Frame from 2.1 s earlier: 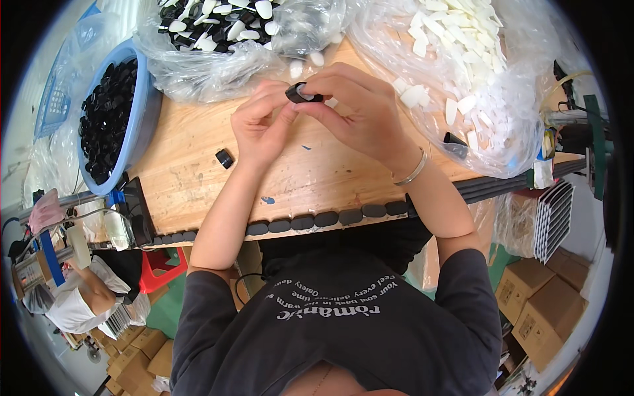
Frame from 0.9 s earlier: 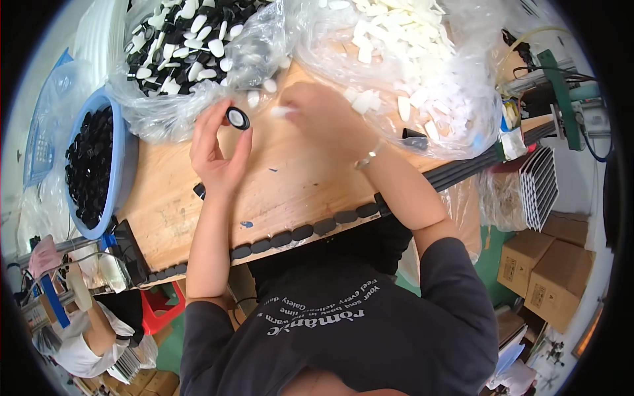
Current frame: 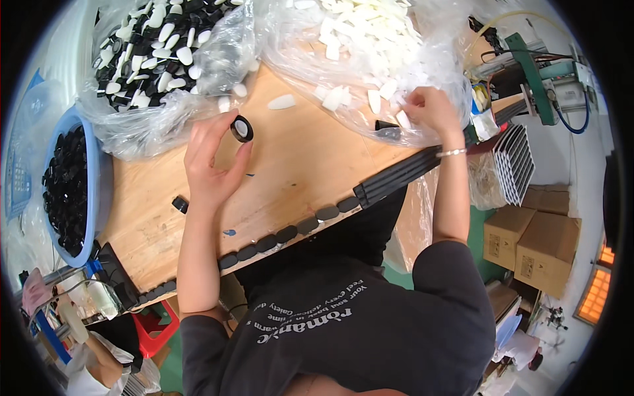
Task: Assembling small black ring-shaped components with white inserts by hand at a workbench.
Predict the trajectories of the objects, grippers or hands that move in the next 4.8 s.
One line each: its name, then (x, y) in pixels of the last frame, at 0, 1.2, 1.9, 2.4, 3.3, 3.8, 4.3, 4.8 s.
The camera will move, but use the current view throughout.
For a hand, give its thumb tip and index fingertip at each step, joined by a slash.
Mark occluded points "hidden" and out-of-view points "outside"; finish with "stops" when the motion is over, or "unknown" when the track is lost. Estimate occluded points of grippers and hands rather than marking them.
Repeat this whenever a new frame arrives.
black oval ring: (242, 129) (242, 133) (238, 130) (247, 136) (247, 146) (241, 137) stops
long white plastic insert: (241, 129) hidden (236, 129) (246, 135) (245, 147) (239, 136) stops
small translucent plastic piece: hidden (244, 124) (246, 127) (256, 133) (258, 146) (252, 139) (237, 136) hidden
left hand: (244, 142)/(236, 112) (248, 144)/(240, 118) (240, 142)/(223, 114) (241, 148)/(239, 134) (235, 156)/(238, 142) (241, 145)/(232, 124) (243, 145)/(228, 119) (246, 147)/(234, 121)
right hand: (409, 106)/(411, 104) (247, 129)/(253, 124) (239, 144)/(233, 121) (239, 151)/(235, 127) (239, 161)/(235, 143) (235, 149)/(239, 125) (245, 141)/(239, 128) (239, 139)/(233, 127)

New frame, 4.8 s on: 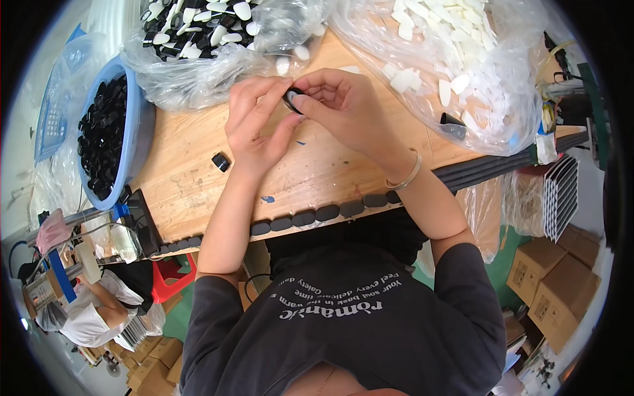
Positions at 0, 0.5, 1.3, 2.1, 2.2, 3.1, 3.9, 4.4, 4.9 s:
black oval ring: (294, 100) (301, 97) (286, 87) (286, 82) (287, 84) (300, 95) (303, 69) hidden hidden
black oval ring: (221, 161) (221, 161) (221, 161) (221, 161) (221, 161) (221, 161) (221, 161) (223, 161) (275, 129)
long white plastic insert: (292, 97) (289, 93) (284, 87) (285, 83) hidden hidden (281, 79) hidden hidden
small translucent plastic piece: hidden hidden hidden (307, 56) (287, 75) hidden hidden hidden hidden
left hand: (300, 112)/(292, 82) (303, 110)/(299, 83) (294, 100)/(280, 73) (294, 96)/(276, 67) (295, 97)/(277, 70) (303, 107)/(293, 79) (260, 86)/(265, 84) (234, 161)/(216, 143) (278, 137)/(284, 118)
right hand: (295, 103)/(290, 89) (295, 98)/(292, 90) outside (315, 55)/(313, 48) (298, 75)/(296, 67) (299, 89)/(295, 94) (301, 78)/(294, 72) outside (353, 69)/(348, 60)

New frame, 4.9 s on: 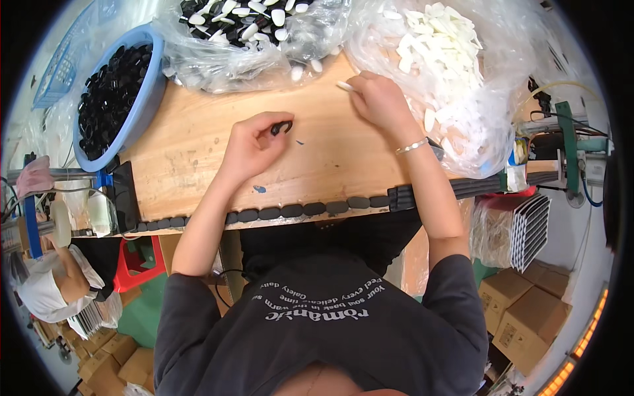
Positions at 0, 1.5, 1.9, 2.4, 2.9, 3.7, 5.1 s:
black oval ring: (281, 127) (299, 88) (301, 85) (301, 85) (296, 85) (304, 95) (305, 86)
long white plastic insert: (346, 87) (293, 87) (294, 84) (305, 85) (305, 85) (311, 88) (298, 86)
left hand: (281, 135)/(290, 119) (299, 101)/(296, 83) (287, 96)/(287, 84) (285, 91)/(285, 90) (287, 93)/(287, 84) (294, 97)/(298, 86) (287, 93)/(287, 86)
right hand: (355, 90)/(352, 82) (309, 99)/(304, 86) (303, 97)/(299, 83) (299, 97)/(306, 77) (298, 96)/(314, 70) (316, 85)/(316, 84) (304, 95)/(307, 81)

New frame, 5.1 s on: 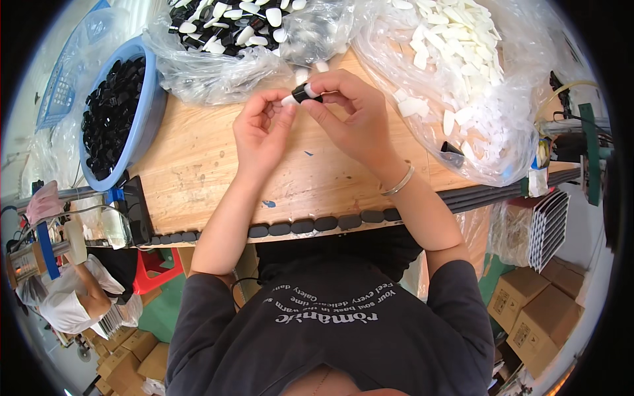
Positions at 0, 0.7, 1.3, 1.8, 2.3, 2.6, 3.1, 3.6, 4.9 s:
long white plastic insert: (298, 96) (310, 88) (296, 104) (302, 95) (300, 99) (296, 103) (300, 100) (294, 100) (309, 104)
left hand: (289, 101)/(288, 93) (300, 110)/(302, 104) (292, 113)/(293, 110) (296, 110)/(301, 103) (294, 113)/(297, 106) (297, 118)/(295, 103) (299, 119)/(298, 96) (296, 113)/(289, 87) (311, 116)/(303, 89)
right hand: (307, 104)/(309, 87) (306, 103)/(311, 84) (307, 112)/(305, 100) (305, 109)/(309, 96) (304, 113)/(306, 100) (303, 115)/(304, 106) (302, 114)/(306, 101) (304, 121)/(319, 101) (332, 105)/(332, 99)

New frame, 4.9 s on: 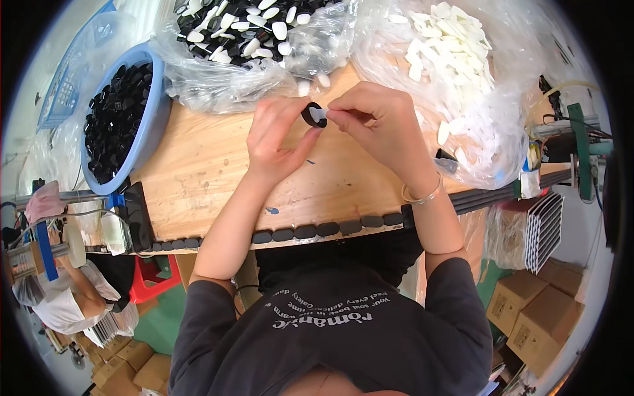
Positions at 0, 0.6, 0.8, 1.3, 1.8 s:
right hand: (335, 115)/(335, 109) (324, 114)/(328, 109) (316, 118)/(325, 111) (325, 107)/(322, 93) (314, 120)/(310, 106)

